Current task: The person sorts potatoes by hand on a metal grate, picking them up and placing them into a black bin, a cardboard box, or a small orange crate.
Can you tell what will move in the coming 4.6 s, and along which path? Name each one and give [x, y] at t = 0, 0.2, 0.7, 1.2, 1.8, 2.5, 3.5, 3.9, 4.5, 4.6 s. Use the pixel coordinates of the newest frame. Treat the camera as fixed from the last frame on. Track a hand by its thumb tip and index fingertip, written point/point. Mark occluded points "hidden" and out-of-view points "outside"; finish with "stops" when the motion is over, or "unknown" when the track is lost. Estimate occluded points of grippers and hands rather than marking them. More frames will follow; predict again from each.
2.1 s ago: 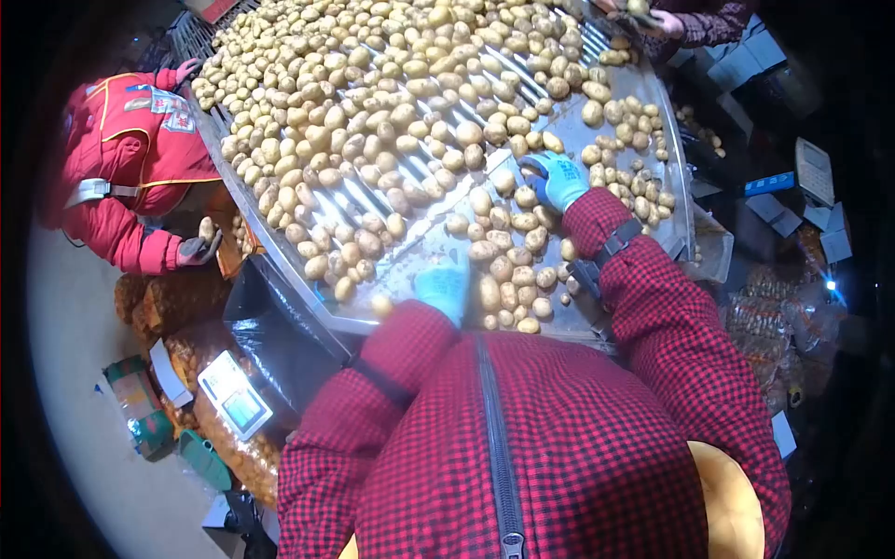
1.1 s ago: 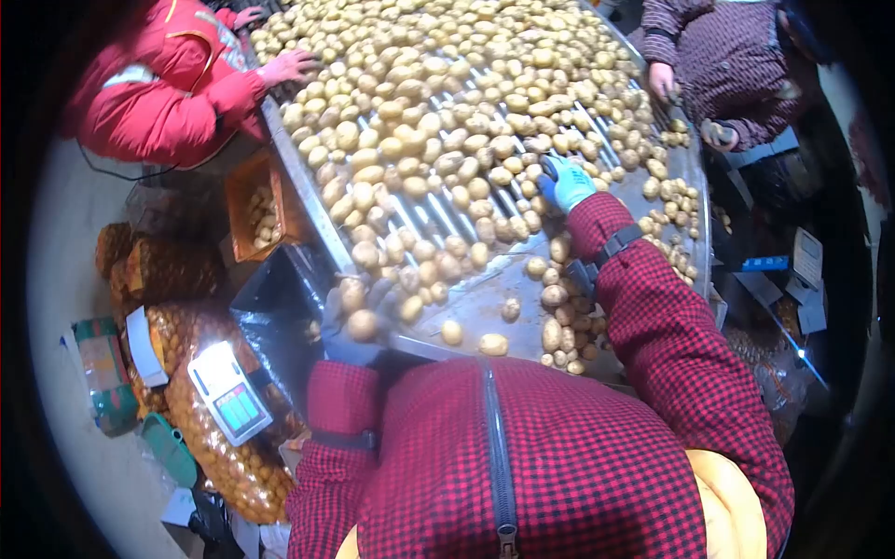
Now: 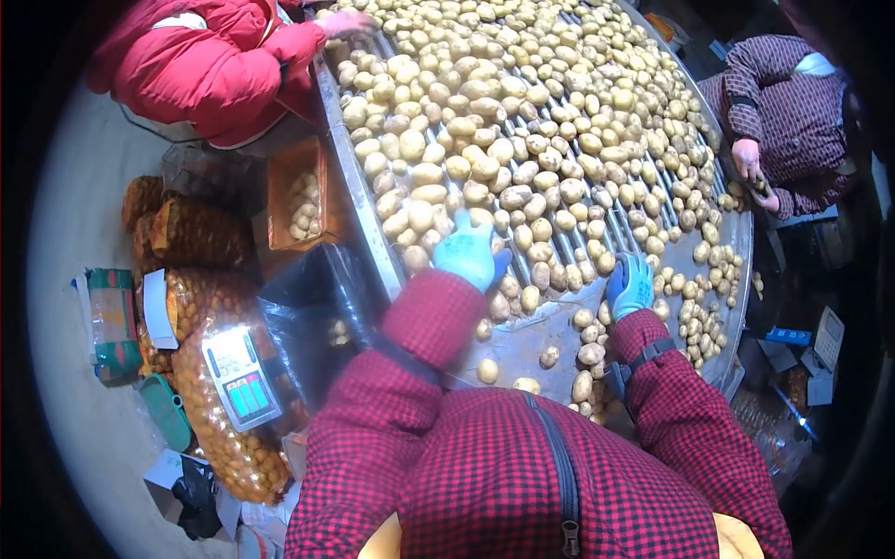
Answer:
handful of brownish potatoes: hidden hidden hidden hidden [567, 287] [539, 288] [602, 279] [632, 299] [638, 296] [640, 293]
left hand: [504, 253]/[488, 229] [503, 262]/[487, 241] [320, 296]/[317, 294] [404, 189]/[405, 180] [406, 207]/[403, 185] [459, 238]/[437, 214] [478, 283]/[489, 260] [451, 199]/[450, 192] [456, 226]/[456, 182] [466, 227]/[460, 184]
right hand: [619, 265]/[617, 258] [620, 267]/[619, 260] [619, 266]/[619, 257] [620, 266]/[619, 259] [567, 275]/[559, 259] [559, 268]/[525, 268] [590, 281]/[603, 258] [648, 289]/[634, 277] [649, 290]/[639, 275] [652, 288]/[647, 271]

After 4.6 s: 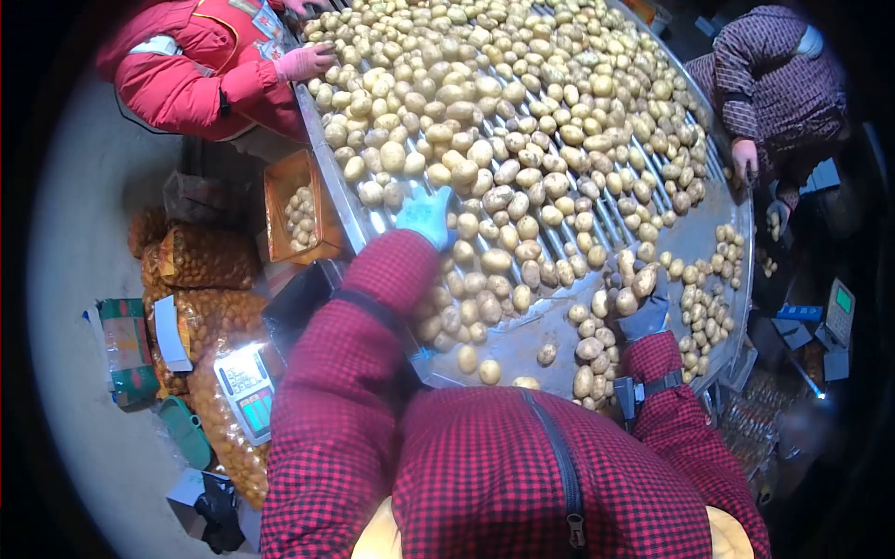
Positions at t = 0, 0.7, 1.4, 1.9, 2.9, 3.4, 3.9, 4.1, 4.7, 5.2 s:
left hand: [450, 232]/[441, 190] [320, 297]/[308, 282] [422, 161]/[409, 144] [482, 131]/[483, 117] [412, 211]/[404, 181] [415, 135]/[416, 130] [490, 180]/[494, 150] [489, 199]/[494, 170] [345, 231]/[342, 214] [331, 167]/[316, 145]
right hand: [646, 276]/[639, 259] [655, 265]/[640, 253] [650, 271]/[650, 257] [638, 279]/[642, 266] [635, 281]/[640, 264] [645, 282]/[639, 273] [645, 280]/[638, 274] [646, 280]/[640, 269] [637, 282]/[635, 267] [630, 291]/[643, 267]

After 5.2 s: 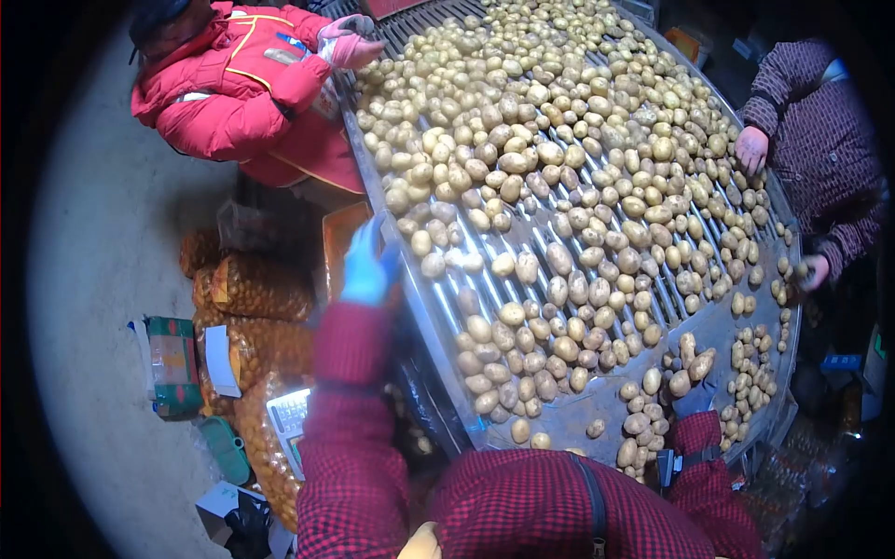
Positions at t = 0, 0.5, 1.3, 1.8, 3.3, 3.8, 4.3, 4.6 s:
handful of brownish potatoes: [688, 366] [690, 370] [691, 368] [688, 367] [690, 375] [691, 382] [682, 414] [729, 443]
left hand: [395, 243]/[379, 217] [420, 199]/[409, 164] [355, 247]/[380, 237] [367, 364]/[364, 358] [477, 223]/[464, 198] [364, 402]/[392, 382] [486, 431]/[482, 415] [588, 444]/[585, 435]
right hand: [680, 372]/[695, 344] [696, 364]/[701, 349] [713, 363]/[694, 348] [711, 354]/[693, 354] [706, 355]/[689, 353] [680, 393]/[684, 362] [682, 417]/[679, 394] [750, 433]/[741, 426]

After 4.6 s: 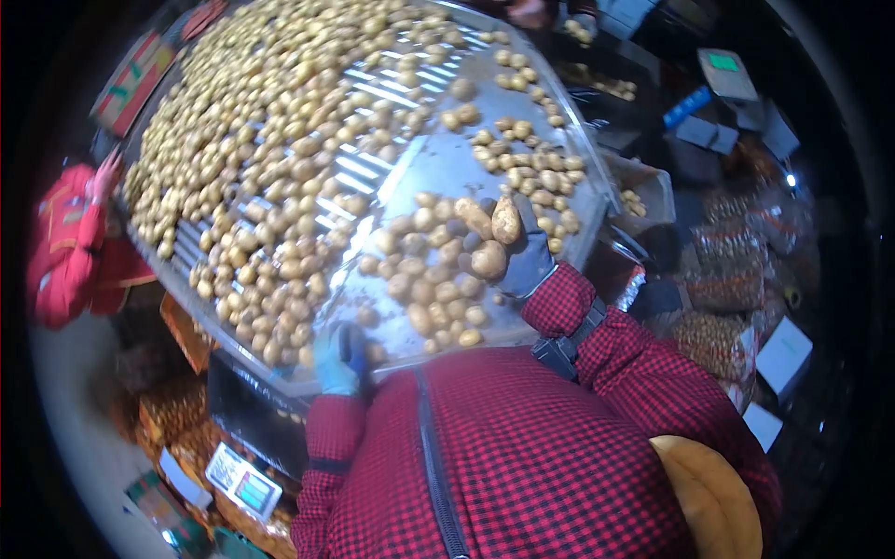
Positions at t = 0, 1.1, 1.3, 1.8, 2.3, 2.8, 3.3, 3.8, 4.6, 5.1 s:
handful of brownish potatoes: [489, 233] [468, 226] hidden hidden hidden hidden hidden hidden hidden hidden
round tan potato: hidden [374, 353] [348, 317] [337, 349] [346, 356] [341, 361] [297, 374] [256, 444] hidden hidden
pair of large yellow potatoes: hidden hidden hidden hidden [309, 171] [320, 229] [293, 341] [239, 427] hidden hidden
left hand: [355, 334]/[350, 328] [336, 301]/[349, 286] [342, 315]/[340, 291] [340, 339]/[330, 319] [344, 340]/[343, 318] [358, 365]/[343, 322] [256, 340]/[284, 314] [223, 438]/[227, 410] [230, 283]/[221, 271] [261, 234]/[255, 219]
right hand: [511, 206]/[486, 208] [459, 223]/[444, 210] [354, 266]/[347, 250] [299, 178]/[287, 155] [309, 189]/[307, 167] [332, 191]/[310, 211] [274, 250]/[282, 247] [294, 170]/[288, 160] [320, 201]/[307, 192] [439, 214]/[432, 198]

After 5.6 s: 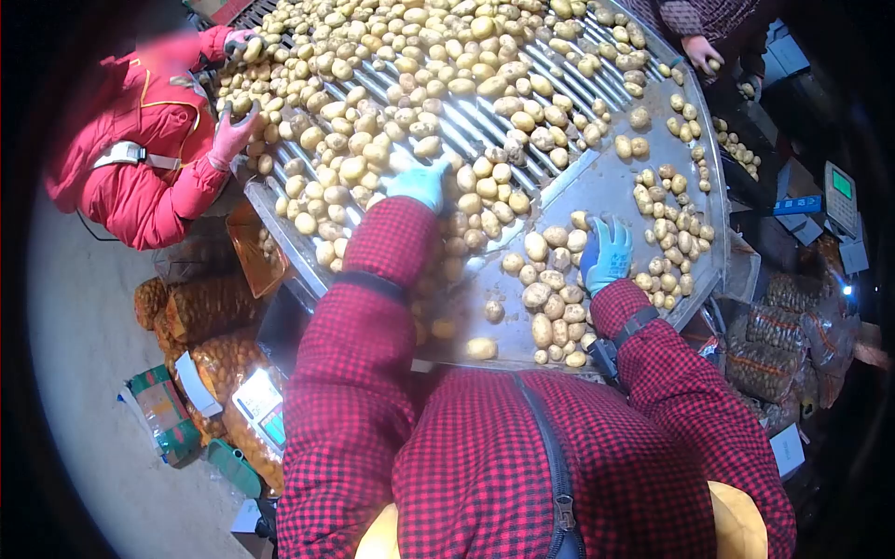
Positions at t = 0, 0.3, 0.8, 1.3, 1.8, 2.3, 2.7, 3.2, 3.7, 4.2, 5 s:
left hand: [436, 179]/[442, 158] [457, 212]/[457, 177] [302, 301]/[307, 281] [293, 353]/[291, 343] [439, 301]/[418, 270] [358, 259]/[352, 232] [353, 257]/[342, 238] [313, 235]/[306, 224] [338, 187]/[335, 176] [263, 337]/[278, 333] [310, 172]/[288, 159]
right hand: [592, 234]/[591, 220] [592, 233]/[591, 219] [593, 239]/[592, 223] [591, 234]/[590, 218] [595, 237]/[594, 220] [594, 240]/[594, 223] [598, 240]/[596, 223] [596, 238]/[595, 223] [597, 238]/[596, 223] [546, 214]/[537, 197] [523, 226]/[511, 210]

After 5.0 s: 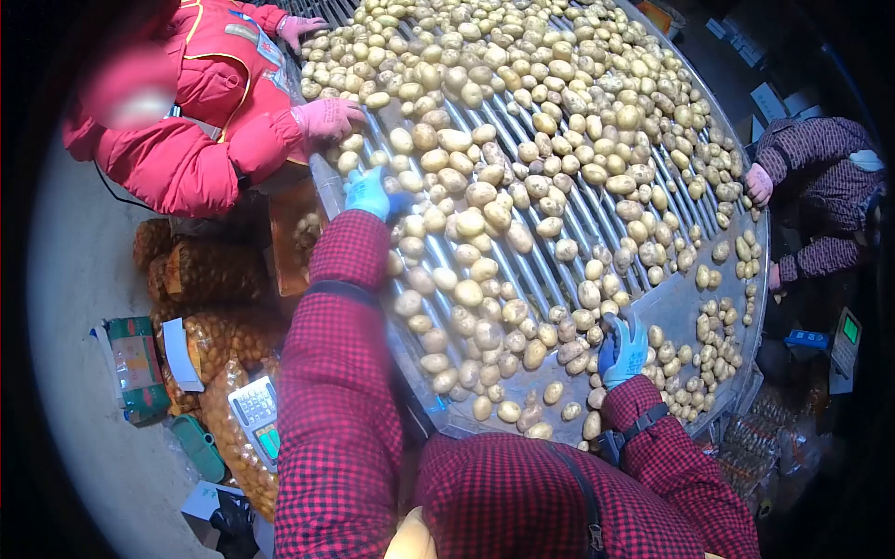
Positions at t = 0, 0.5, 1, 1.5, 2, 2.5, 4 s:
small handful of pale potatoes: [390, 186] [303, 334] hidden hidden hidden hidden hidden
handful of tan potatoes: hidden hidden hidden hidden hidden [405, 237] [451, 317]
left hand: [408, 199]/[382, 172] [274, 330]/[287, 330] [345, 267]/[340, 256] [398, 195]/[378, 184] [449, 162]/[439, 149] [418, 236]/[418, 201] [414, 295]/[448, 272]
right hand: [612, 334]/[609, 318] [611, 335]/[609, 317] [608, 337]/[609, 318] [607, 334]/[605, 319] [606, 337]/[605, 319] [610, 335]/[608, 320] [620, 290]/[619, 274]

